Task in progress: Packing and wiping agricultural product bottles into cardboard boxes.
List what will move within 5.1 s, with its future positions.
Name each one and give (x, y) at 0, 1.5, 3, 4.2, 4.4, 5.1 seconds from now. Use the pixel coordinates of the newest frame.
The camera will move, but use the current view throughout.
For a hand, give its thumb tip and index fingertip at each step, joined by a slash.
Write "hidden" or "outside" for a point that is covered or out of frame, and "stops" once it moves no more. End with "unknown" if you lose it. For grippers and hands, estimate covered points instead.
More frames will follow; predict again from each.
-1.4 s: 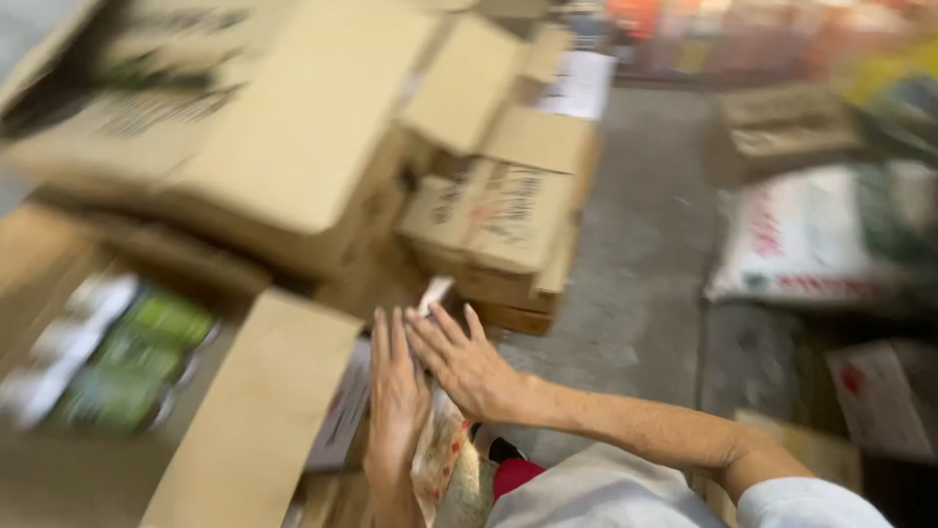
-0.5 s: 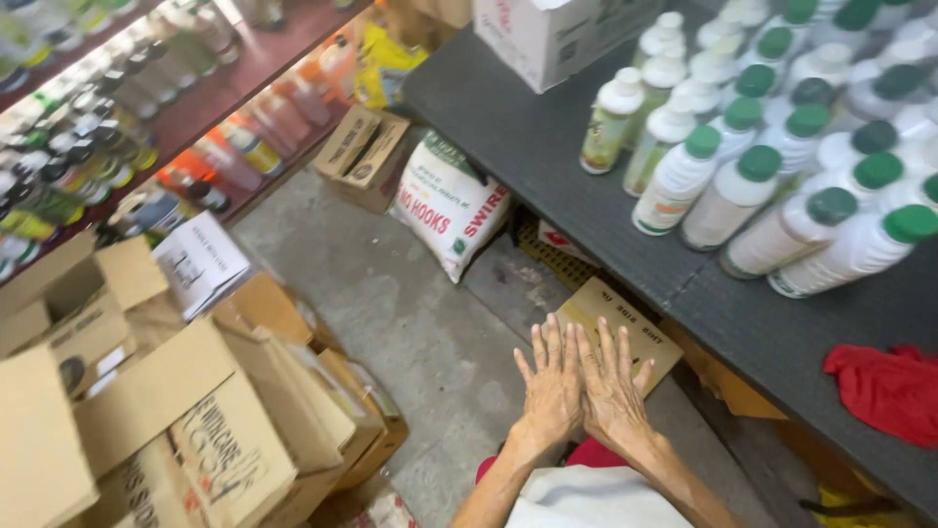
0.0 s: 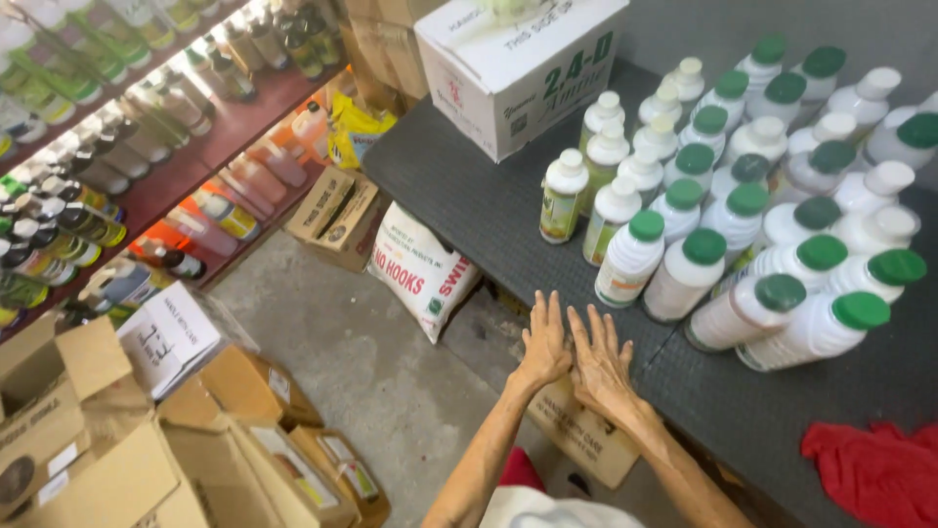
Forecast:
red cloth: (875, 472) (875, 472) (846, 439) (852, 434) (846, 426) (890, 441)
white-capped bottle with green label: (563, 197) (655, 339) (813, 391) (815, 401) (806, 405) (832, 404)
left hand: (567, 339)/(552, 295) (673, 371)/(661, 311) (851, 426)/(823, 355) (888, 425)/(875, 386) (878, 441)/(861, 391) (852, 454)/(863, 389)
right hand: (574, 366)/(571, 311) (794, 422)/(835, 402) outside/(922, 395) (888, 388)/(931, 393) (881, 390)/(912, 395) outside

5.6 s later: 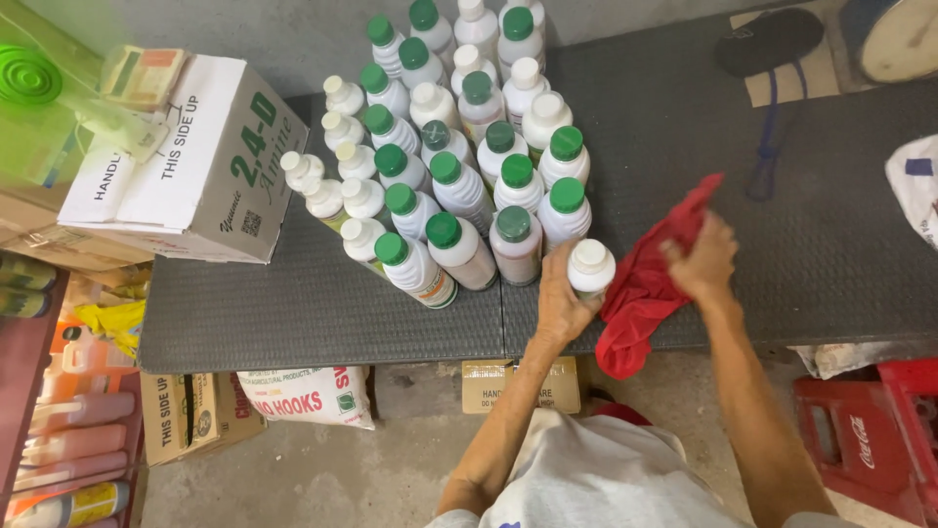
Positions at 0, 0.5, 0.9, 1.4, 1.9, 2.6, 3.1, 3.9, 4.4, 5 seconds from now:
red cloth: (649, 282) (638, 293) (593, 274) (662, 274) (669, 278) hidden hidden hidden hidden hidden
white-capped bottle with green label: (589, 273) (579, 273) (550, 300) (561, 302) (561, 290) (460, 496) outside hidden outside outside
left hand: (606, 289)/(572, 240) (594, 276)/(562, 245) (574, 319)/(547, 275) (562, 324)/(528, 285) (571, 321)/(526, 282) (462, 523)/(462, 488) outside unknown
right hand: (663, 245)/(709, 209) (667, 284)/(664, 265) (588, 268)/(566, 264) (666, 256)/(664, 236) (556, 310)/(568, 258) outside/(423, 525) outside unknown

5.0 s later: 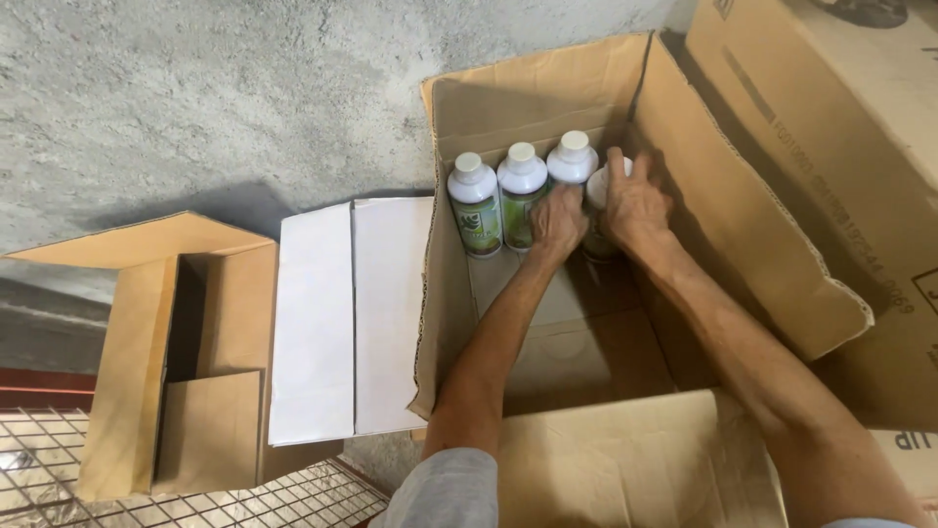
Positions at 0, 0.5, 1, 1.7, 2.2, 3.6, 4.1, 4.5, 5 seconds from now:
white-capped bottle with green label: (604, 210) (602, 205) (599, 209) (604, 234) (603, 220) (605, 222) (606, 224) (607, 227) (614, 235)
white-capped bottle with green label: (475, 205) (475, 205) (475, 205) (475, 205) (475, 205) (477, 204) (521, 227) (557, 232) (564, 182)
white-capped bottle with green label: (572, 173) (563, 196) (562, 198) (570, 196) (590, 186) (600, 161) (600, 161) (600, 161) hidden
left hand: (576, 204)/(575, 199) (572, 189)/(591, 157) (574, 172)/(584, 154) (567, 194)/(601, 162) (593, 165)/(623, 126) (490, 166)/(455, 149) (534, 181)/(498, 178) (588, 191)/(552, 175) (612, 174)/(560, 146)
right hand: (606, 210)/(615, 150) (608, 212)/(609, 152) (602, 212)/(609, 148) (602, 238)/(626, 183) (596, 215)/(627, 158) (593, 223)/(623, 148) (594, 221)/(624, 147) (596, 205)/(631, 139) (629, 282)/(657, 233)

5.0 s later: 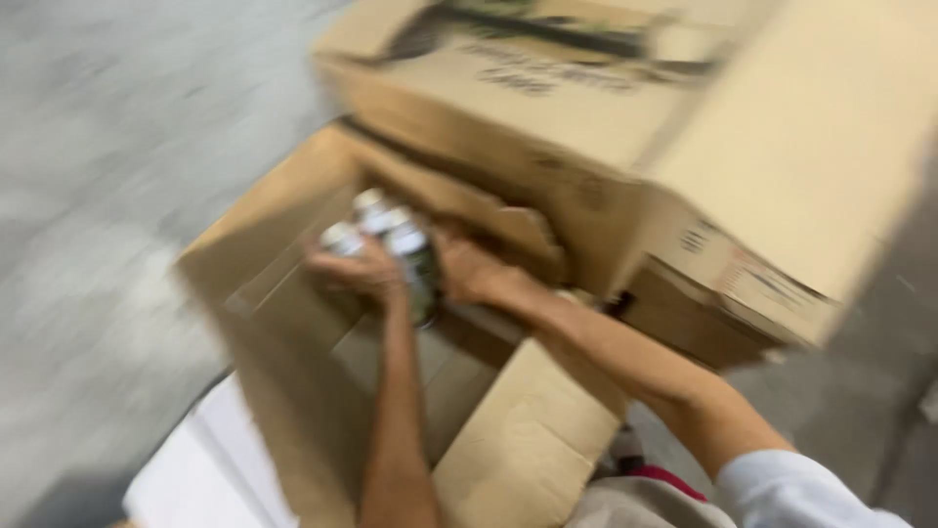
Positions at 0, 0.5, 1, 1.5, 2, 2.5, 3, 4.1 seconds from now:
left hand: (361, 225)/(310, 233) (827, 401)/(865, 415) outside outside outside outside outside outside
right hand: (447, 284)/(439, 238) (633, 433)/(634, 389) outside outside outside unknown

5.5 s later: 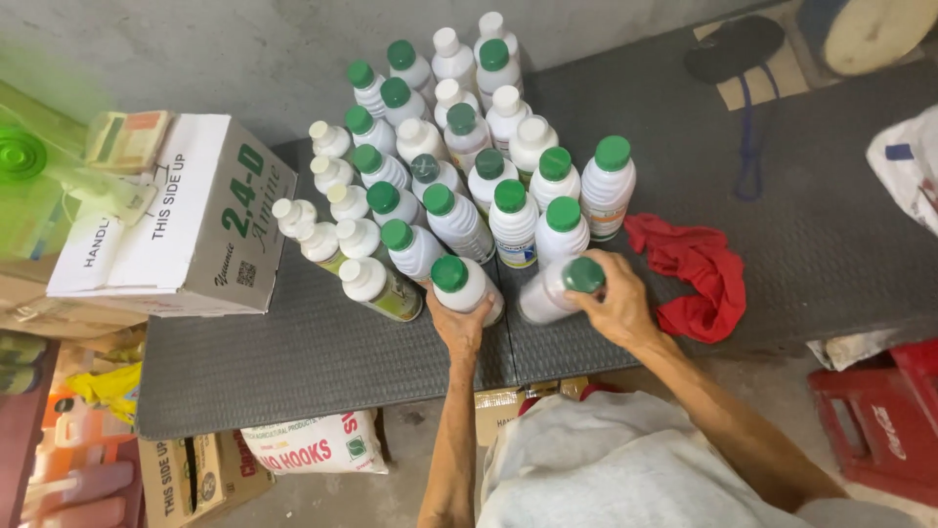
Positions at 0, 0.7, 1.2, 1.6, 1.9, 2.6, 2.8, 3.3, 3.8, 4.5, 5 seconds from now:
red cloth: (692, 274) (692, 274) (678, 287) (597, 362) (474, 361) (428, 325) (389, 323) (405, 303) (417, 328) (455, 313) (437, 304)
white-capped bottle with green label: (380, 289) (380, 289) (380, 289) (380, 289) (380, 289) (417, 324) (424, 337) (430, 328) (438, 305) (424, 309) (432, 319)
bottle with dusty dark green cap: (558, 290) (615, 224) (620, 209) stops
green-capped smooth white bottle with pinkish label: (466, 290) (594, 287) (617, 263) (604, 276) stops
left hand: (491, 294)/(432, 275) (620, 310)/(568, 268) (641, 290)/(586, 243) (580, 322)/(555, 278) (409, 312)/(346, 317) (435, 340)/(391, 313) (445, 339)/(407, 313) (453, 343)/(408, 313) (450, 309)/(430, 304) (448, 317)/(389, 301) (442, 332)/(407, 289)
right hand: (567, 295)/(582, 254) (608, 219)/(625, 179) (683, 304)/(678, 275) (589, 363)/(584, 338) (473, 347)/(475, 330) (433, 301)/(443, 275) (394, 352)/(375, 320) (384, 277)/(389, 275) (408, 336)/(436, 292) (470, 281)/(455, 271) (411, 276)/(410, 284)

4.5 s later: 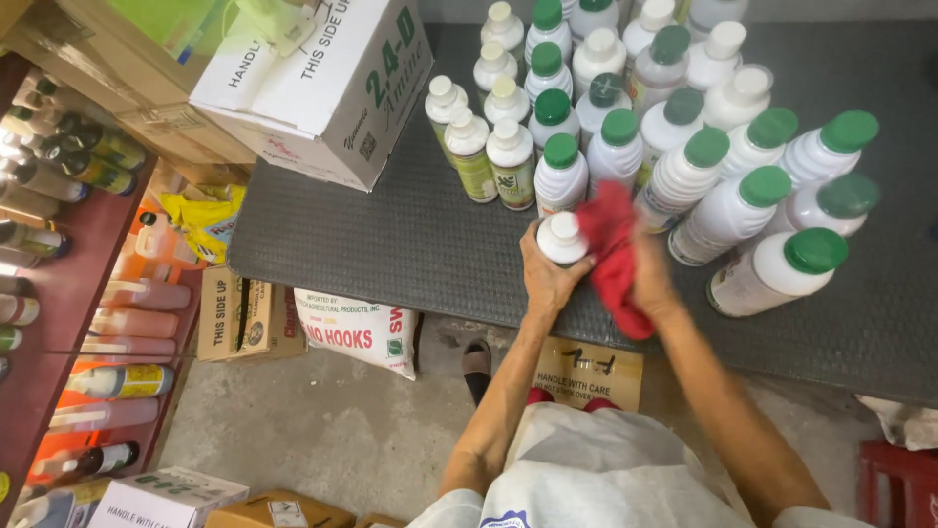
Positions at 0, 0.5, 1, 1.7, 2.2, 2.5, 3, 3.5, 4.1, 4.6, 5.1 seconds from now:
red cloth: (614, 255) (590, 240) (602, 274) (571, 283) (535, 280) (579, 300) (569, 284) (595, 296) (645, 336) (588, 290) (576, 284)
white-capped bottle with green label: (563, 242) (566, 254) (584, 236) (536, 260) (534, 283) (530, 291) (556, 297) (557, 278) (605, 251) (664, 234) (664, 241)
left hand: (593, 258)/(536, 221) (581, 270)/(554, 216) (595, 255)/(575, 207) (533, 251)/(511, 236) (515, 281)/(501, 260) (510, 309)/(497, 268) (545, 315)/(528, 232) (554, 281)/(538, 260) (628, 228)/(604, 216) (710, 219)/(677, 194) (492, 197)/(439, 176)
right hand: (637, 228)/(616, 213) (563, 204)/(554, 212) (627, 248)/(629, 233) (583, 243)/(581, 239) (522, 256)/(518, 236) (583, 258)/(582, 253) (552, 264)/(550, 248) (610, 257)/(604, 251) (658, 303)/(657, 290) (587, 265)/(588, 253) (545, 308)/(544, 274)

